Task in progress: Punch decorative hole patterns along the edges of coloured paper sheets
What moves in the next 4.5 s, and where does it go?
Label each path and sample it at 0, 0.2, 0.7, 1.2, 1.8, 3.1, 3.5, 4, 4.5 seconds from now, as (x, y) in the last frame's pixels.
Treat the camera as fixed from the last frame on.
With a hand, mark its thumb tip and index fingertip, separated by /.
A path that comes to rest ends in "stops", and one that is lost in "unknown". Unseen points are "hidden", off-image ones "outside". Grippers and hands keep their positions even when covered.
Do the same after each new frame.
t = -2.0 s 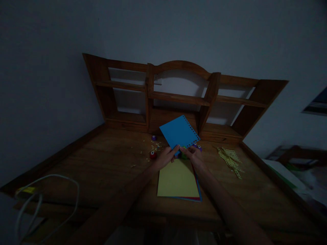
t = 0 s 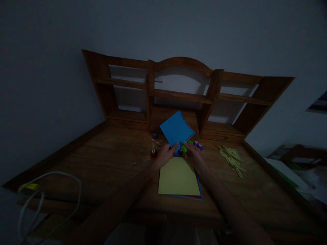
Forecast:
right hand: (186, 143)/(183, 149) (185, 143)/(183, 149) (185, 144)/(182, 150) (184, 144)/(182, 150) (182, 146)/(181, 148) (183, 146)/(181, 146) (184, 146)/(181, 144) (182, 149)/(181, 148) (181, 149)/(180, 149)

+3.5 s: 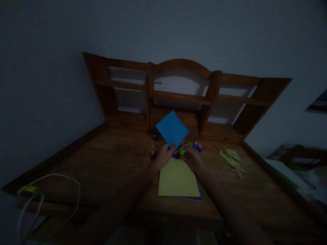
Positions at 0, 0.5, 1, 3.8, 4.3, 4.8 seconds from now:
green craft punch: (181, 151) (181, 153) (181, 153) hidden hidden (189, 145)

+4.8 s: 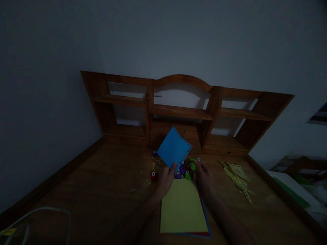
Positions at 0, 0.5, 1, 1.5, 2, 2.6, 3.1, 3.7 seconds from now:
blue paper sheet: (174, 148) (172, 148) (169, 148) (170, 147) (166, 146) stops
purple craft punch: (182, 166) (182, 166) (182, 166) (182, 166) (182, 166) (182, 166) (182, 166) (190, 156)
left hand: (176, 164)/(174, 174) (175, 164)/(173, 173) (174, 162)/(171, 173) (175, 162)/(172, 171) (172, 160)/(169, 169) (171, 159)/(169, 168) (171, 159)/(170, 168) (171, 159)/(172, 166)
right hand: (196, 163)/(193, 164) (194, 165)/(196, 160) (191, 168)/(192, 165) (191, 166)/(190, 162) (191, 168)/(187, 162) (188, 166)/(182, 160) (186, 165)/(180, 162) (188, 158)/(189, 152)

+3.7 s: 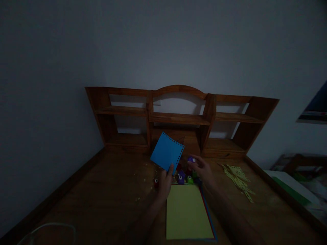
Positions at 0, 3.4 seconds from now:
blue paper sheet: (167, 152) (176, 160)
purple craft punch: (192, 161) (186, 172)
left hand: (173, 165)/(175, 171) (181, 173)/(182, 182)
right hand: (190, 163)/(190, 157) (186, 174)/(185, 171)

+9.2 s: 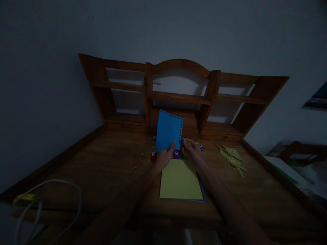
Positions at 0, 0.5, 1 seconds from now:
right hand: (185, 142)/(183, 140) (182, 145)/(181, 143) (180, 147)/(180, 141)

